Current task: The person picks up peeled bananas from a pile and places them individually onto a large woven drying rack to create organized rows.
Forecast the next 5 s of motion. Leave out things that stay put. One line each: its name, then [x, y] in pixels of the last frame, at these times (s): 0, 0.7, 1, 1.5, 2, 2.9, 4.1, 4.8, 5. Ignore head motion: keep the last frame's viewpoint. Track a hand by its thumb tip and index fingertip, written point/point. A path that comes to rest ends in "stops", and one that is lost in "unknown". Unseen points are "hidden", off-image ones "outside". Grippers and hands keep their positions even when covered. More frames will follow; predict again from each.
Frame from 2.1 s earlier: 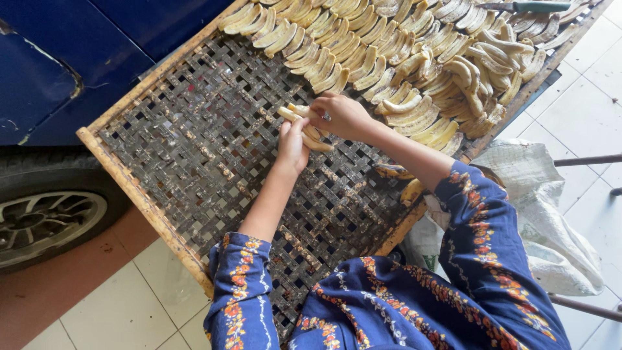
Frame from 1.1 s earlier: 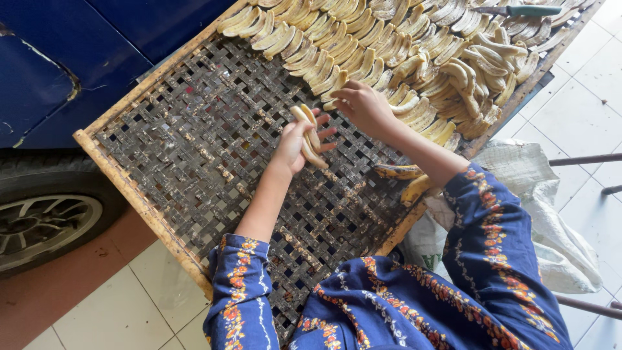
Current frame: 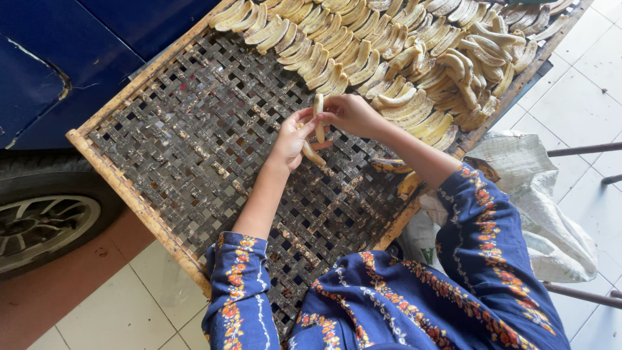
peeled banana slice: [320, 117] [338, 105] [340, 111] [339, 112] [342, 106] stops
peeled banana slice: hidden [302, 113] [303, 113] [307, 113] [318, 125] [337, 117] [353, 113] stops
peeled banana slice: [313, 156] [307, 150] [309, 149] [312, 147] [320, 161] [302, 130] [321, 134] [358, 130] [359, 124]
left hand: [315, 118]/[316, 110] [302, 115]/[304, 110] [299, 116]/[303, 111] [302, 116]/[308, 110] [320, 125]/[328, 122] [288, 115]/[289, 106] [316, 129]/[314, 115] [343, 143]/[345, 131] [346, 143]/[347, 134]
right hand: [323, 115]/[324, 112] [343, 104]/[341, 100] [353, 106]/[352, 104] [337, 105]/[334, 97] [328, 129]/[317, 118] [331, 116]/[331, 98] [357, 117]/[357, 92] [368, 121]/[369, 113] [375, 106]/[378, 92]

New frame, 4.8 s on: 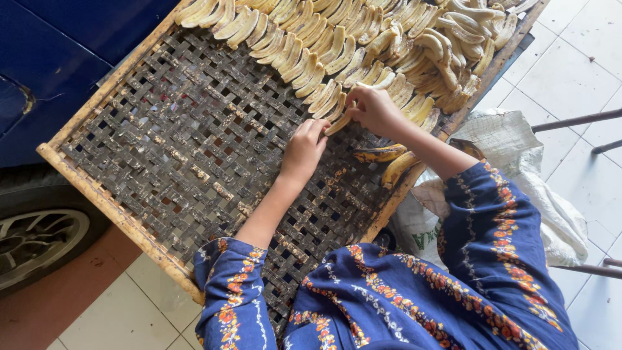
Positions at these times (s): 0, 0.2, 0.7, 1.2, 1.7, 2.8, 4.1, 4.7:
peeled banana slice: hidden hidden [368, 93] [342, 108] [326, 119] [348, 122] stops
peeled banana slice: hidden hidden hidden [337, 118] [322, 121] [307, 127] [353, 131] [356, 127]
left hand: [325, 137]/[326, 125] [328, 137]/[328, 128] [321, 128]/[318, 123] [339, 130]/[331, 112] [327, 127]/[323, 115] [314, 133]/[308, 117] [338, 150]/[340, 139] [334, 147]/[336, 136]
right hand: [349, 112]/[349, 103] [354, 96]/[356, 82] [366, 96]/[368, 84] [350, 114]/[343, 107] [333, 122]/[328, 114] [360, 117]/[360, 112] [363, 115]/[360, 106] [426, 64]/[437, 23]

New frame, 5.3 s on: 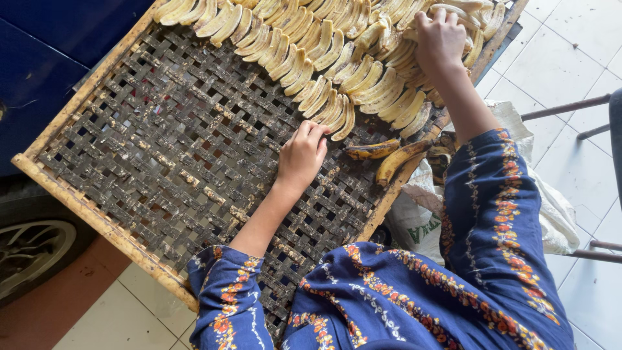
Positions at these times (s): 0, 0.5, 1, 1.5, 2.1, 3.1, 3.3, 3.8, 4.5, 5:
peeled banana slice: hidden [426, 12] [234, 105] [186, 100] [123, 51] [78, 49] stops
peeled banana slice: hidden hidden [234, 108] [191, 107] [152, 105] [143, 103] [167, 87] [121, 51] [123, 45] [123, 45]
peeled banana slice: hidden hidden hidden [217, 121] [189, 113] [197, 110] [187, 111] [186, 110] [175, 109] [145, 39]
peeled banana slice: hidden hidden hidden [180, 105] [153, 113] [154, 123] stops
left hand: [325, 141]/[327, 131] [327, 139]/[331, 129] [220, 101]/[241, 87] [198, 102]/[200, 95] [170, 104]/[167, 99] [157, 109]/[160, 98] [159, 109]/[163, 98] [158, 108]/[162, 97] [157, 112]/[153, 95] [156, 110]/[154, 95]
right hand: [428, 38]/[424, 16] [419, 27]/[424, 5] [242, 97]/[234, 86] [207, 90]/[203, 84] [152, 38]/[127, 24] [160, 111]/[159, 95] [165, 79]/[170, 76] [147, 45]/[132, 38] [186, 123]/[170, 105] [155, 43]/[144, 35]

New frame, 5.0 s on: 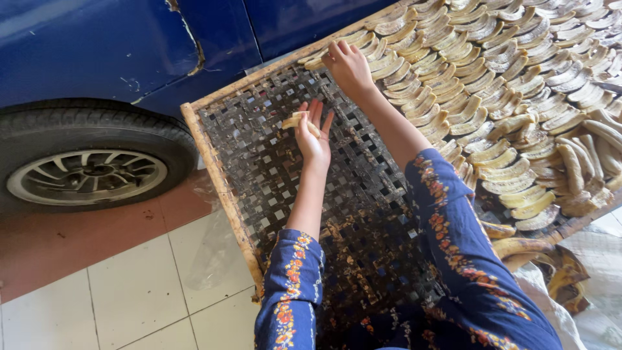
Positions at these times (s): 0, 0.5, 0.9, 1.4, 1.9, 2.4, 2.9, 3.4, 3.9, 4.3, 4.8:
small peeled banana piece: [299, 115] [303, 111] [323, 94] [349, 60] [345, 60] stops
peeled banana slice: [292, 122] [294, 120] [304, 117] [307, 111] [314, 108] [321, 104] [330, 67] stops
peeled banana slice: hidden hidden hidden hidden hidden [312, 110] [318, 113] [320, 113] [336, 89] [340, 75] [341, 72]
left hand: [303, 114]/[305, 102] [308, 114]/[307, 100] [321, 115]/[317, 100] [316, 115]/[308, 98] [314, 112]/[313, 96] stops
right hand: [331, 65]/[327, 57] [327, 81]/[320, 72] [317, 98]/[314, 94] [354, 53]/[355, 59] [348, 53]/[354, 55] [322, 101]/[322, 100] [341, 72]/[339, 66] [337, 75]/[333, 71] [337, 77]/[338, 80] [345, 72]/[351, 70] [454, 72]/[460, 60]

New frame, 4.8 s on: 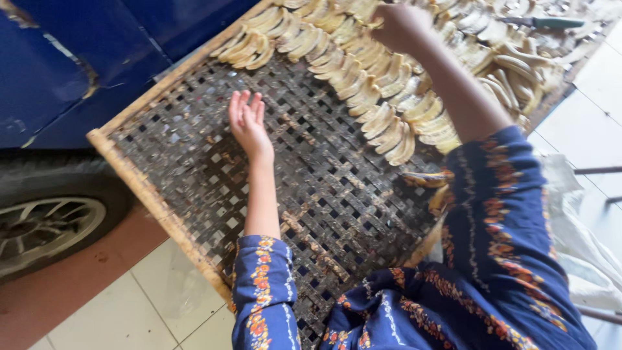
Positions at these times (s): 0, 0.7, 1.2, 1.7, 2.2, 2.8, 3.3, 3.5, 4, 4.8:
peeled banana slice: hidden hidden [538, 40] [373, 50] [270, 110] [260, 99] [265, 75] [265, 73] [261, 70] [261, 70]
peeled banana slice: hidden hidden hidden hidden [267, 117] [266, 115] [241, 106] [242, 110] [244, 105] [269, 74]
peeled banana slice: hidden hidden hidden hidden [242, 101] [244, 102] [234, 118] [229, 119] [228, 115] [236, 105]
peeled banana slice: hidden hidden hidden hidden [279, 125] [279, 125] [259, 119] [252, 120] [258, 120] [257, 115]
left hand: [244, 107]/[237, 93] [242, 106]/[237, 93] [246, 106]/[241, 93] [296, 101]/[306, 89] [251, 103]/[253, 94] [263, 101]/[260, 94] [229, 103]/[237, 99] [222, 107]/[231, 101] [241, 105]/[238, 95] [237, 104]/[236, 94]
right hand: [372, 37]/[374, 24] [495, 67]/[520, 37] [520, 56]/[548, 40] [368, 80]/[371, 63] [261, 102]/[258, 95] [269, 108]/[269, 93] [278, 59]/[274, 53] [276, 61]/[276, 58] [260, 98]/[257, 96] [283, 61]/[288, 54]

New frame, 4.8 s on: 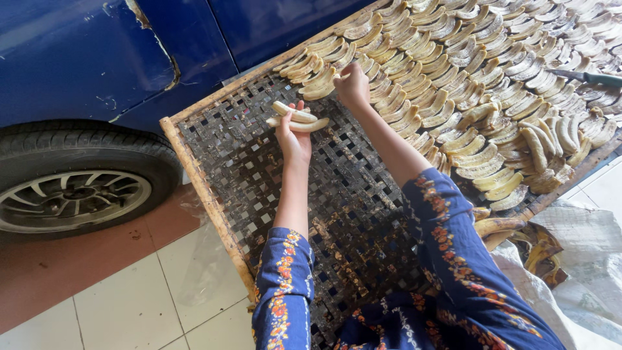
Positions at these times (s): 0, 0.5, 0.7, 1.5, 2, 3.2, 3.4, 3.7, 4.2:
peeled banana slice: [294, 112] [295, 104] [316, 92] [322, 100] [334, 95] stops
peeled banana slice: [296, 118] [292, 110] [299, 115] [290, 118] [293, 113] [329, 107] [345, 96] stops
peeled banana slice: hidden hidden hidden hidden hidden [294, 111] [294, 108] [305, 102] [315, 103]
peeled banana slice: [302, 126] [307, 129] [312, 129] [302, 126] [299, 124] [313, 146] stops
left hand: [287, 114]/[286, 105] [299, 111]/[297, 104] [296, 111]/[299, 104] [279, 113]/[284, 106] [281, 112]/[288, 102] [289, 112]/[292, 107] [297, 109]/[299, 112] stops
right hand: [335, 82]/[340, 76] [302, 117]/[298, 91] [322, 104]/[320, 92] [334, 97]/[332, 92] [304, 127]/[299, 109] [331, 95]/[331, 87] [301, 120]/[301, 110] [304, 118]/[310, 101] [318, 120]/[311, 111]

